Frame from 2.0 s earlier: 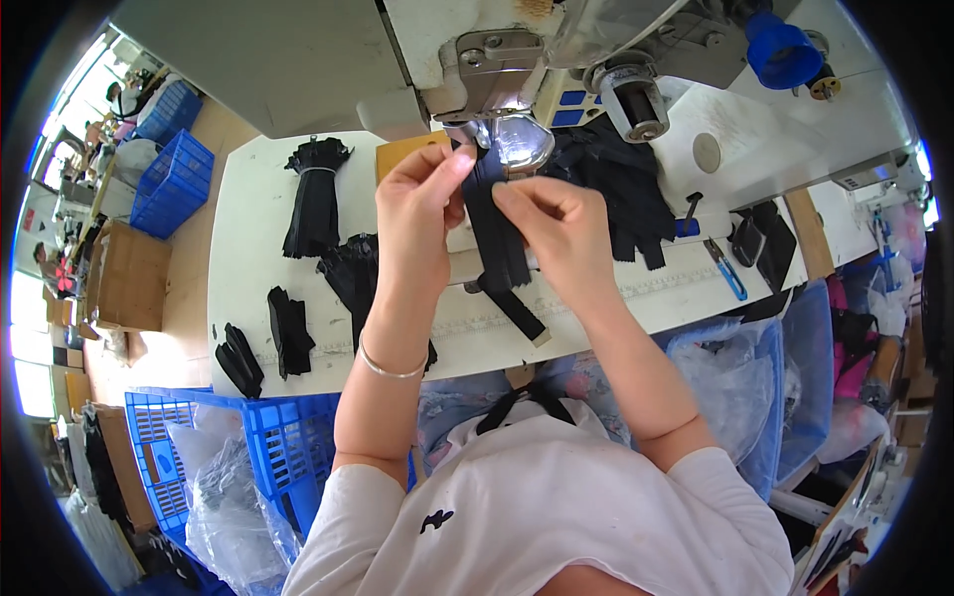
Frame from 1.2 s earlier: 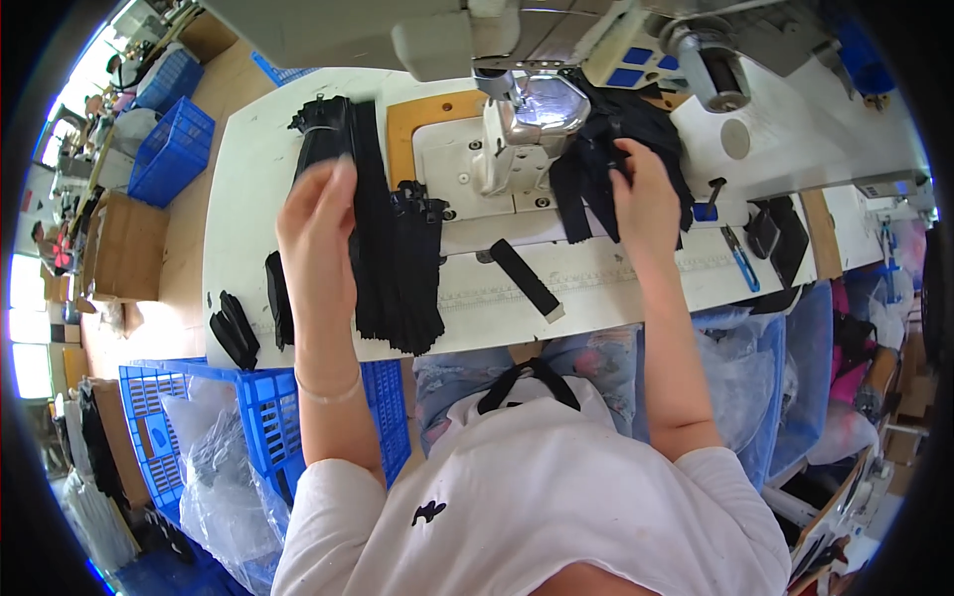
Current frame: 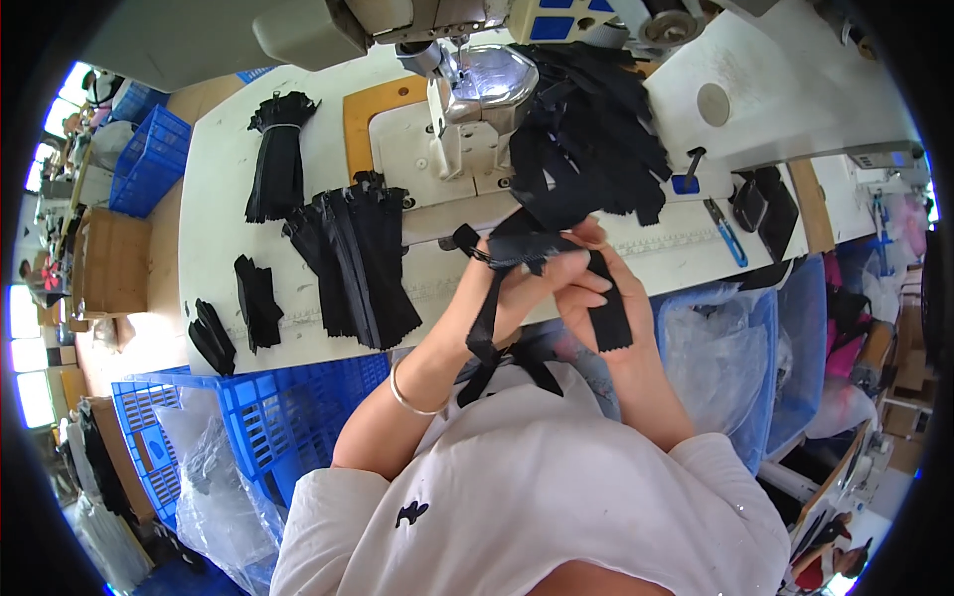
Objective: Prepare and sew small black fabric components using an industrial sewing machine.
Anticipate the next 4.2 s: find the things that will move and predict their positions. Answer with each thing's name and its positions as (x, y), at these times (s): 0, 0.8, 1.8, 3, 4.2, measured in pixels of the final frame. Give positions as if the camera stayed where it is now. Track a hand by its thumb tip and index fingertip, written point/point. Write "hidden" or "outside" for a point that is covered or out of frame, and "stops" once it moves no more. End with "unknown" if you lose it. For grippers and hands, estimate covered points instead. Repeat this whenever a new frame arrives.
black zipper: (540, 249) (473, 261) (515, 283) (506, 289) (567, 278)
left hand: (570, 258)/(572, 230) (519, 254)/(514, 285) (470, 243)/(457, 268) (415, 240)/(414, 217) (536, 253)/(531, 223)
right hand: (610, 242)/(588, 211) (608, 192)/(621, 174) (541, 320)/(550, 321) (520, 303)/(523, 290) (560, 261)/(568, 250)

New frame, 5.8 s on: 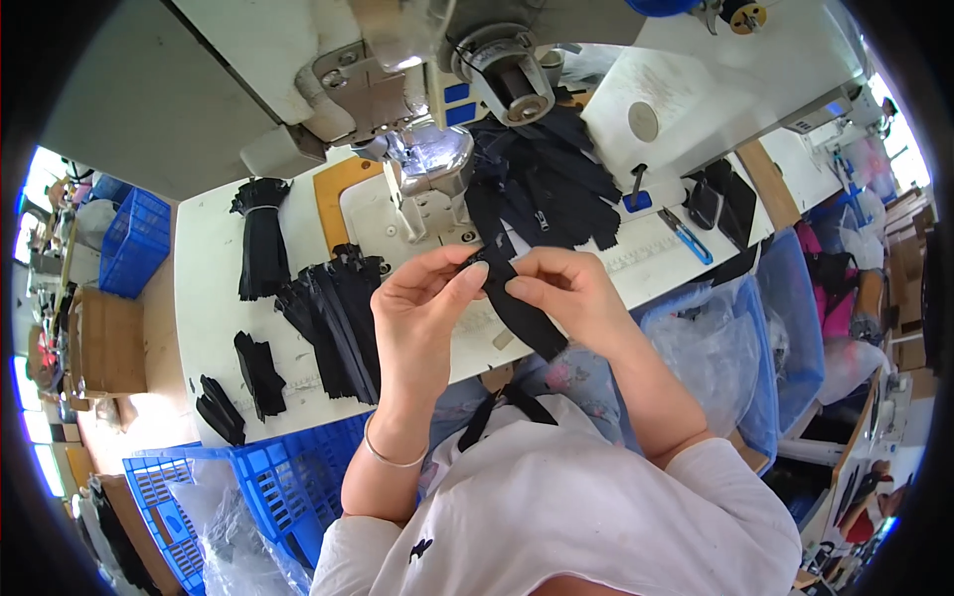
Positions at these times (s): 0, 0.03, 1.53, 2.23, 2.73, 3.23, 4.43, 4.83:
black zipper: (517, 305) (517, 310) (440, 257) (430, 235) (416, 196) (381, 319) hidden hidden
bunch of black zippers: (337, 320) (337, 320) (337, 320) (337, 320) (337, 320) (351, 294) (416, 324) (456, 393)
left hand: (475, 271)/(472, 248) (469, 267)/(467, 245) (415, 221)/(413, 230) (389, 166)/(390, 172) (361, 144)/(365, 142) (344, 319)/(326, 309) (426, 345)/(375, 287) (458, 365)/(456, 328)
right hand: (510, 286)/(513, 282) (505, 286)/(506, 283) (454, 274)/(463, 271) (430, 208)/(437, 219) (470, 253)/(462, 264) (388, 291)/(391, 286) (360, 311)/(348, 279) (413, 358)/(412, 320)

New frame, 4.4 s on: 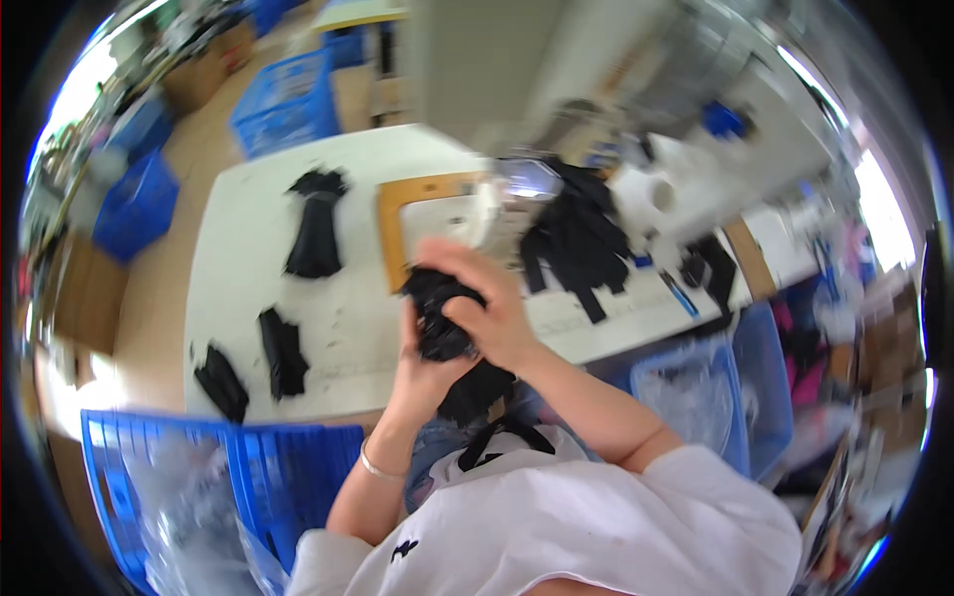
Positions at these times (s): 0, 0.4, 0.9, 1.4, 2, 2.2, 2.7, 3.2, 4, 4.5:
bunch of black zippers: (450, 335) (497, 404) (461, 377) (439, 367) (433, 313) (429, 320) (460, 370) (471, 372) (462, 370) (512, 377)
left hand: (468, 348)/(426, 292) (494, 369)/(492, 339) (455, 334)/(465, 309) (431, 326)/(437, 303) (434, 332)/(440, 336) (433, 340)/(441, 340) (444, 334)/(449, 328) (445, 335)/(456, 331) (466, 347)/(468, 330) (537, 389)/(526, 343)
right hand: (443, 294)/(432, 267) (473, 347)/(468, 319) (616, 351)/(607, 344) (645, 281)/(642, 273) (686, 171)/(680, 162) (678, 160)/(671, 152) (631, 308)/(623, 304) (676, 282)/(666, 279) (671, 236)/(662, 240) (547, 313)/(540, 321)

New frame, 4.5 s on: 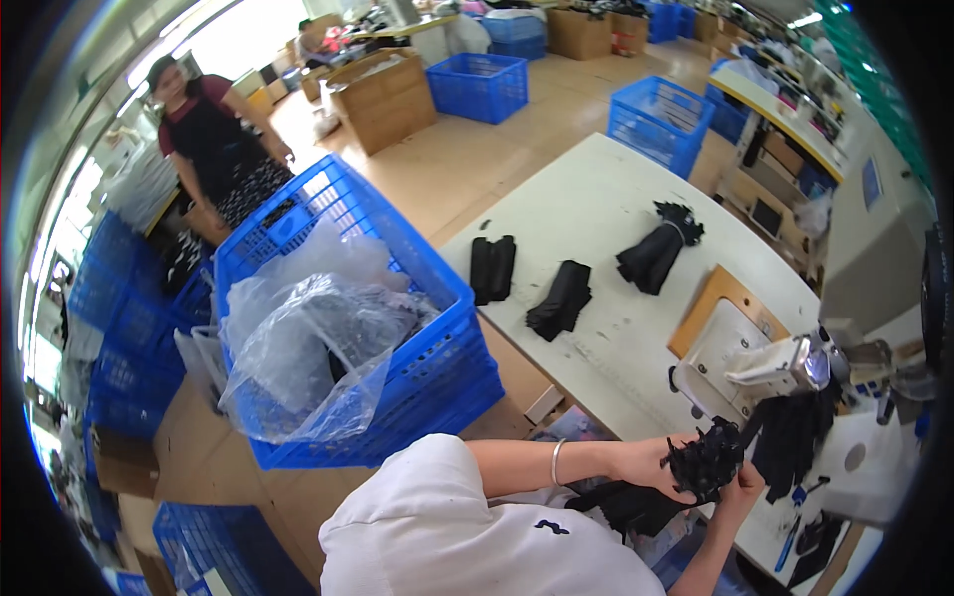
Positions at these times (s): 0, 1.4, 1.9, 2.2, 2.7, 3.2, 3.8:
bunch of black zippers: (686, 477) (655, 441) (616, 257) (573, 205) (596, 207) stops
stack of short black fabric strips: (559, 299) (559, 299) (559, 299) (559, 299) (579, 306) (713, 413) (700, 424)
left hand: (686, 501)/(711, 467) (635, 446)/(666, 414) (660, 246)/(656, 223) (607, 188)/(586, 172) (576, 341)/(587, 298) (695, 472)/(710, 427) (770, 458)/(764, 447)
right hand: (732, 463)/(722, 464) (737, 461)/(725, 406) (699, 473)/(720, 446) (645, 493)/(648, 474) (670, 498)/(667, 486) (764, 451)/(790, 434) (749, 481)/(757, 483)

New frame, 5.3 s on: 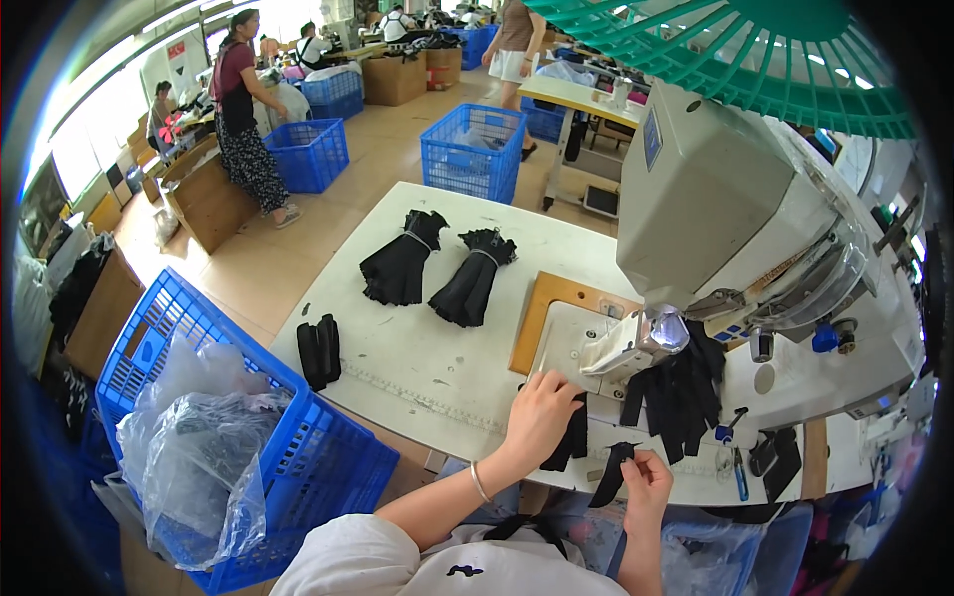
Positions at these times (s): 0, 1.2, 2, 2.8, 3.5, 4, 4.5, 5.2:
black zipper: (613, 474) (635, 437) (637, 404) (632, 386) (626, 385) (629, 384) (630, 371) (627, 334)
left hand: (580, 404)/(576, 392) (619, 412)/(622, 397) (625, 362)/(625, 349) (632, 312)/(628, 308) (623, 355)/(616, 353) (620, 356)/(618, 357) (627, 319)/(621, 326) (607, 273)/(607, 276)
right hand: (623, 464)/(628, 458) (625, 422)/(625, 420) (627, 388)/(632, 396) (636, 345)/(635, 352) (618, 397)/(615, 397) (622, 397)/(615, 409) (636, 360)/(627, 372) (661, 398)/(672, 389)

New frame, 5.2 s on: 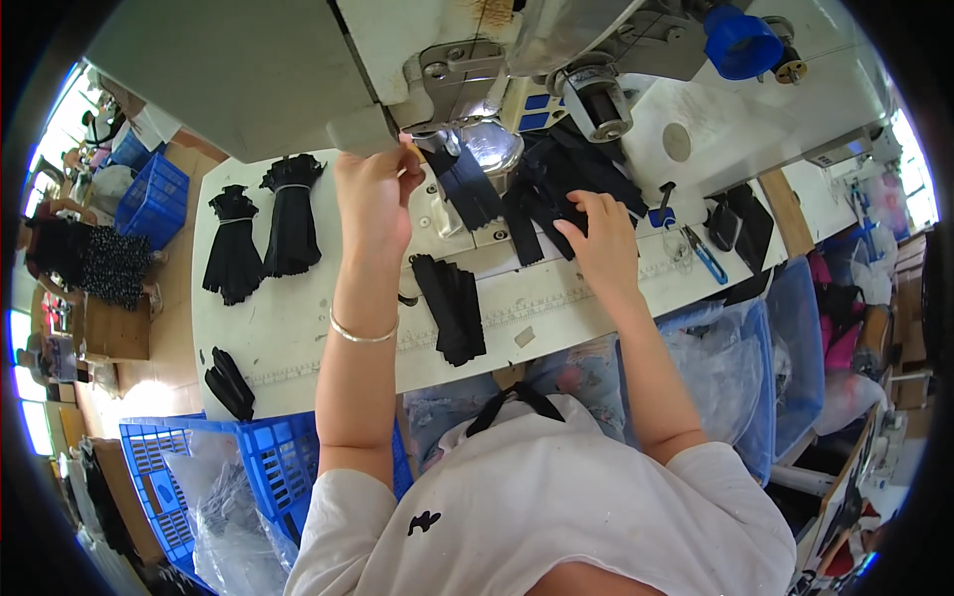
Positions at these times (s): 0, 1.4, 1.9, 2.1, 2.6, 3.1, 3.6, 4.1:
black zipper: (464, 182) (356, 306) stops
black zipper: hidden (510, 323) (510, 325) (507, 326) (512, 323) (510, 322) (497, 277) (475, 260)
left hand: (396, 132)/(398, 134) (437, 282)/(424, 263) (430, 273)/(420, 262) (430, 272)/(426, 268) (473, 291)/(465, 269) (468, 283)/(460, 262) (461, 203)/(455, 188) (450, 169)/(447, 165)
right hand: (564, 222)/(571, 206) (507, 322)/(506, 311) (502, 311)/(506, 302) (510, 320)/(514, 308) (496, 298)/(499, 288) (495, 288)/(497, 285) (486, 226)/(490, 236) (478, 181)/(486, 193)

